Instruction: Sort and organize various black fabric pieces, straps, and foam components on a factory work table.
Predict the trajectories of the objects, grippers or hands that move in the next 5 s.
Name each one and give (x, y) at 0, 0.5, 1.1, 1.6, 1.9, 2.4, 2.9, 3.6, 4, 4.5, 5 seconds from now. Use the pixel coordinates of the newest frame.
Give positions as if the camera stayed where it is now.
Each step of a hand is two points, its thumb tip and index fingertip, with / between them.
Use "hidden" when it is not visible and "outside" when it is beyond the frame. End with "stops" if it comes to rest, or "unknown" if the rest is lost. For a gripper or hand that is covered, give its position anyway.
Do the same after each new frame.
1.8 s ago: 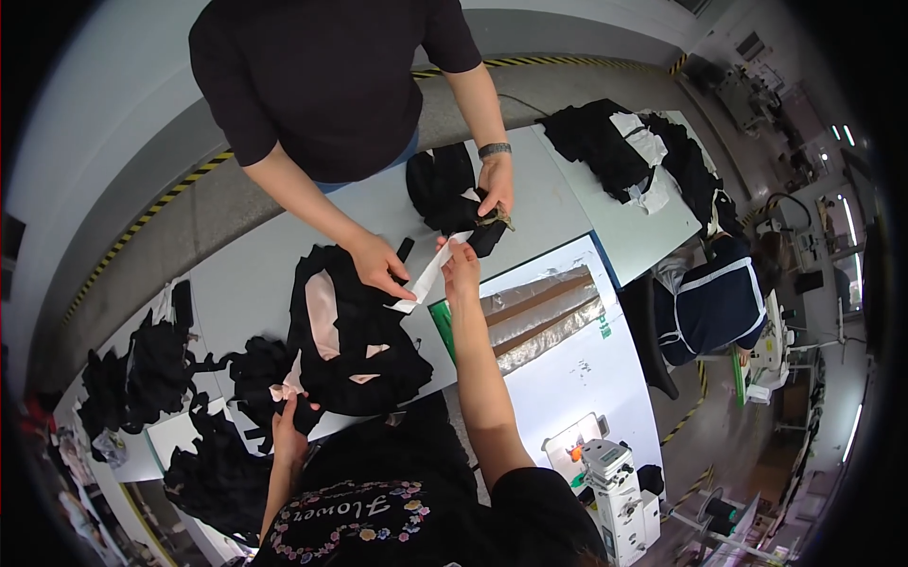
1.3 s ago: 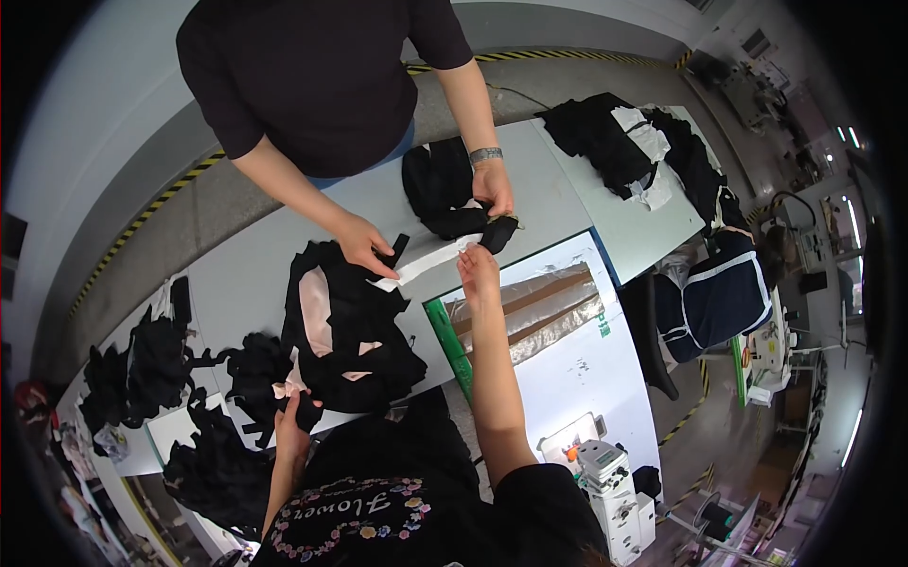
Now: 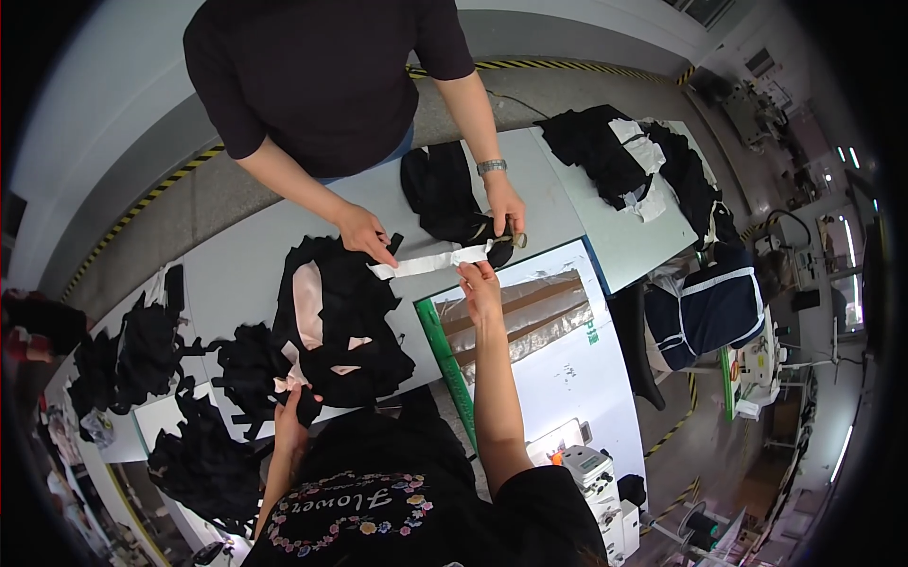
white fabric strip: (433, 262) (465, 304) (461, 315) (453, 286) (468, 273) (452, 287) (486, 301) (494, 298) stops
bundle of long black straps: (445, 198) (450, 214) (454, 223) (462, 212) (478, 218) (480, 225) (475, 225) (463, 220) stops
black strap bundle with pale pink ends: (260, 376) (260, 376) (264, 376) (267, 379) (275, 371) stops
pale pink fabric strip: (289, 378) (291, 379) (295, 383) (302, 384) (308, 379) (318, 375) (316, 380) stops
left hand: (295, 386)/(305, 386) (296, 386)/(306, 387) (300, 392)/(309, 392) (308, 394)/(317, 395) (314, 385)/(325, 390) (322, 385)/(333, 389) (323, 388)/(332, 392) stops
right hand: (464, 265)/(468, 259) (484, 287)/(487, 289) (488, 295)/(495, 276) (512, 252)/(507, 245) (514, 286)/(516, 291) (499, 282)/(506, 279) (523, 292)/(530, 286) (514, 253)/(501, 259) (532, 245)/(517, 243) stops

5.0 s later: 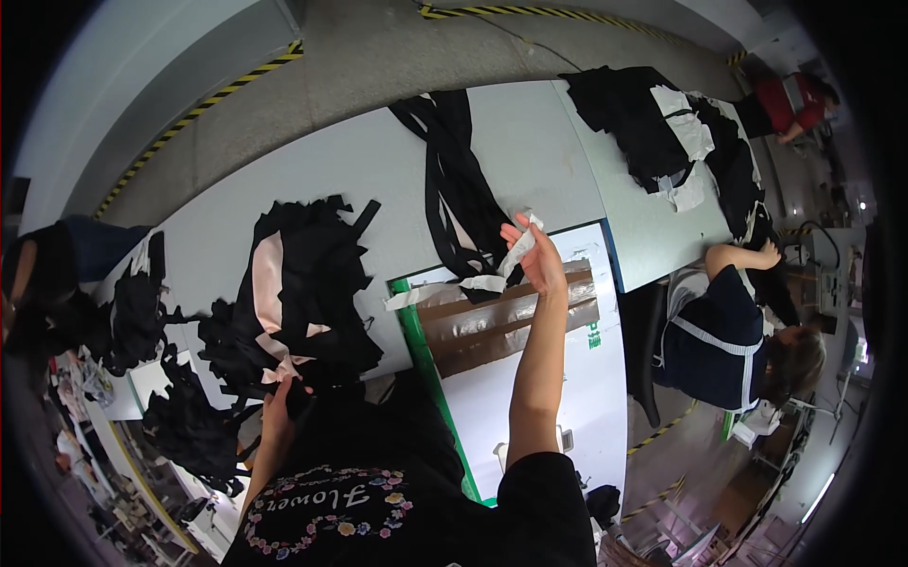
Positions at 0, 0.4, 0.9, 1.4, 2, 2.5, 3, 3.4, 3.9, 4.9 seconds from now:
black strap bundle with pale pink ends: (237, 353) (230, 356) (228, 362) (221, 366) (200, 376) (186, 378) (195, 367) (198, 367) (203, 364) (183, 361)
pale pink fabric strip: (281, 369) (279, 368) (274, 370) (253, 383) (215, 380) (197, 379) (184, 342) (186, 366) (192, 354) (198, 268)
left hand: (287, 377)/(299, 380) (284, 380)/(296, 381) (271, 382)/(289, 380) (254, 394)/(266, 389) (221, 396)/(227, 381) (204, 390)/(209, 376) (203, 376)/(213, 376) (194, 369)/(206, 363) (198, 366)/(211, 358) (159, 346)/(168, 332)
right hand: (536, 225)/(516, 216) (529, 207)/(511, 200) (522, 179)/(505, 175) (531, 172)/(526, 169) (280, 296)/(276, 296) (200, 381)/(202, 372) (168, 291)/(166, 292) (186, 370)/(186, 363) (188, 353)/(191, 354) (194, 310)/(201, 309)

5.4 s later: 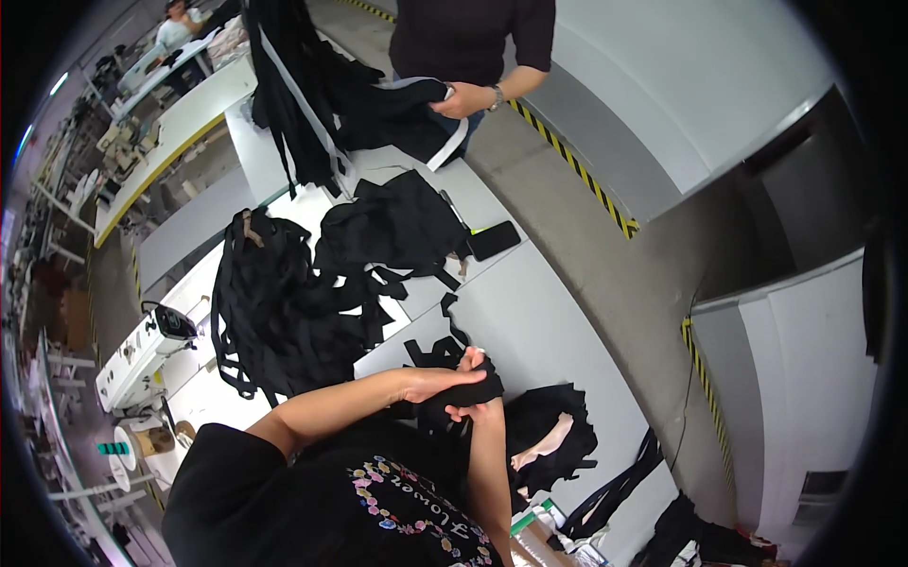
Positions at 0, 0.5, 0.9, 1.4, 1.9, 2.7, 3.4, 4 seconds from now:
pale pink fabric strip: (475, 353) (470, 357) (466, 359) (461, 363) (452, 328) (479, 354) (440, 391) (459, 364)
left hand: (483, 371)/(476, 406) (464, 355)/(472, 368) (450, 338)/(445, 343) (439, 334)/(439, 339) (446, 323)/(449, 327) (473, 350)/(472, 360) (462, 357)/(469, 355) (473, 360)/(475, 355)
right hand: (478, 360)/(464, 352) (467, 368)/(462, 361) (458, 370)/(460, 380) (460, 365)/(453, 376) (469, 362)/(472, 368) (496, 353)/(488, 356) (454, 437)/(450, 430) (475, 364)/(472, 354)

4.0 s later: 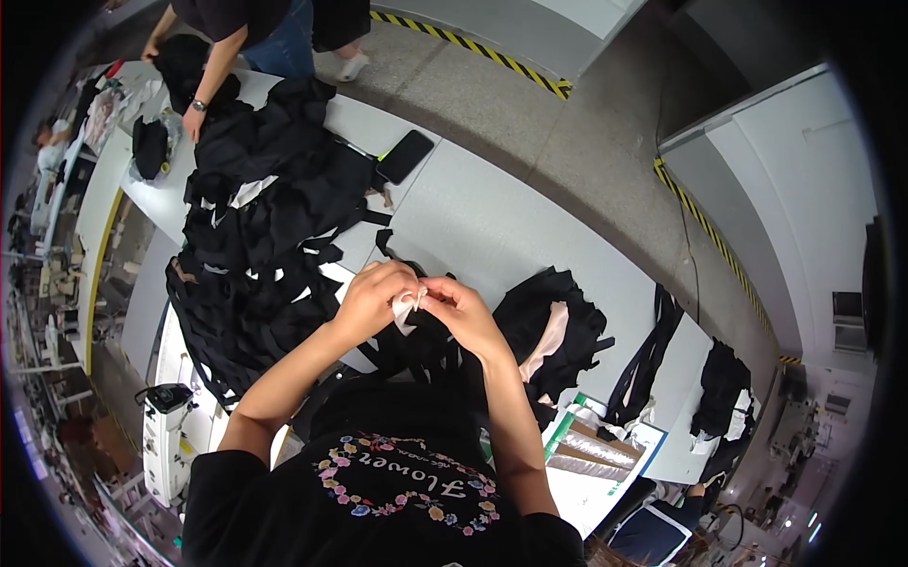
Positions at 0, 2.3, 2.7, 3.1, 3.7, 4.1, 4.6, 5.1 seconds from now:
black strap bundle with pale pink ends: (423, 333) (413, 337) (415, 334) (415, 323) (403, 326) (411, 338) (397, 351) (384, 352)
pale pink fabric strip: (406, 306) (419, 300) (437, 294) (445, 288) (421, 298) (402, 321) (391, 328) (392, 331)
left hand: (416, 296)/(415, 291) (420, 293)/(436, 291) (403, 288)/(414, 282) (378, 291)/(380, 284) (362, 311)/(366, 304) (414, 329)/(398, 323) (388, 330)/(384, 321) (369, 332)/(370, 336)
right hand: (423, 298)/(417, 288) (438, 306)/(438, 299) (461, 284)/(450, 291) (506, 270)/(498, 275) (488, 268)/(479, 276) (390, 297)/(383, 310) (393, 308)/(387, 321) (402, 348)/(412, 352)

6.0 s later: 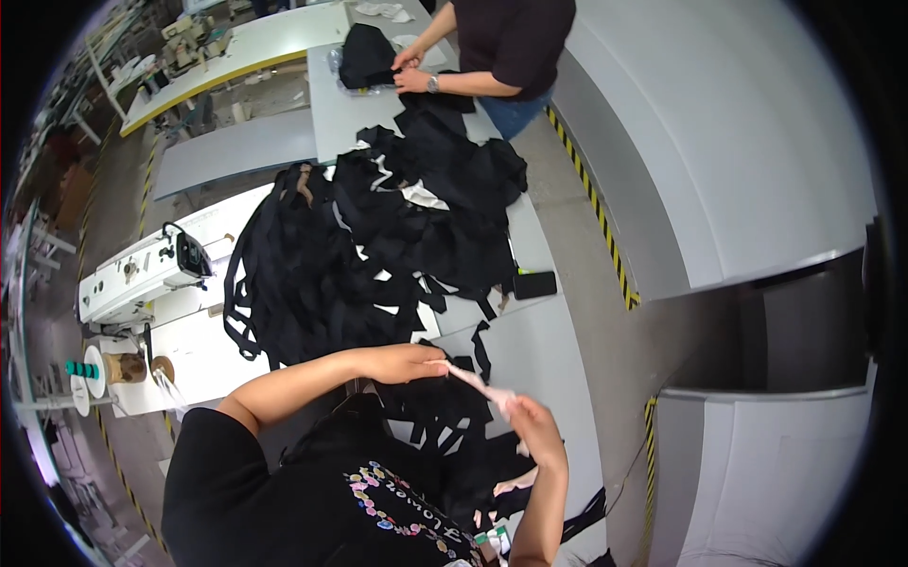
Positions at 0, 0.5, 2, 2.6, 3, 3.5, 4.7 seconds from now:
black strap bundle with pale pink ends: (440, 400) (454, 393) (400, 501) (425, 493) (471, 485) (506, 526) (450, 428)
pale pink fabric strip: (485, 388) (502, 365) (368, 516) (349, 508) (429, 495) (527, 549) hidden
left hand: (445, 371)/(437, 379) (445, 349)/(448, 361) (409, 512)/(391, 513) (412, 512)/(409, 477) (451, 495)/(434, 483) (605, 540)/(588, 512) unknown
right hand: (511, 404)/(501, 412) (570, 361)/(563, 365) (408, 494)/(385, 481) (454, 469)/(449, 458) (489, 451)/(490, 436) (571, 516)/(555, 419) (477, 392)/(476, 366)

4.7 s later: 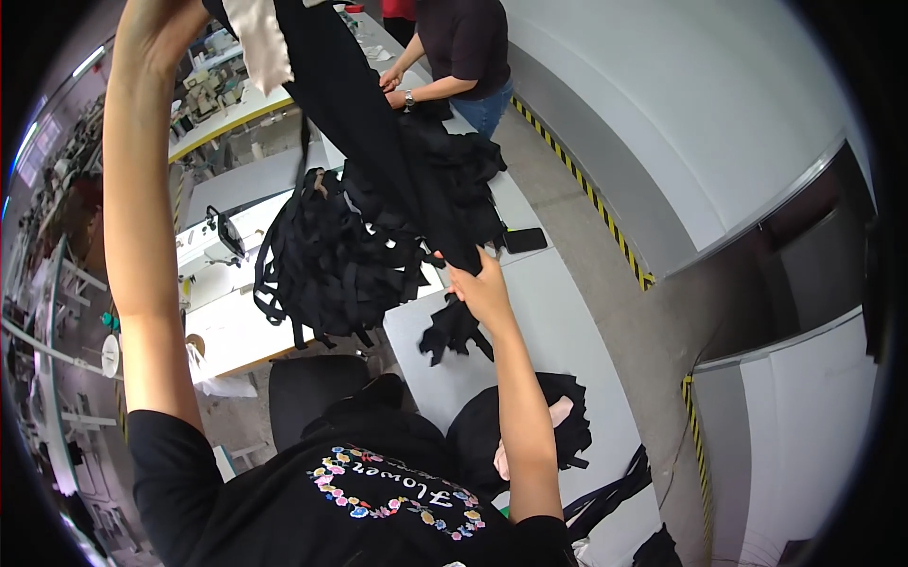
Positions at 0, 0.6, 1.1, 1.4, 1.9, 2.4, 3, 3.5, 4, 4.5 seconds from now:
black strap bundle with pale pink ends: (383, 156) (436, 220) (520, 259) (548, 243) (513, 236) (472, 233) (476, 272) (457, 284) (408, 242) (348, 177)
pale pink fabric strip: hidden (312, 247) (360, 313) (337, 212) hidden hidden hidden hidden hidden hidden
right hand: (454, 265)/(452, 249) (596, 238)/(587, 204) (616, 246)/(613, 188) (641, 279)/(650, 242) (533, 270)/(567, 223) (450, 239)/(448, 236) (472, 273)/(471, 265) (481, 316)/(483, 302) (411, 242)/(396, 213) (383, 156)/(372, 159)

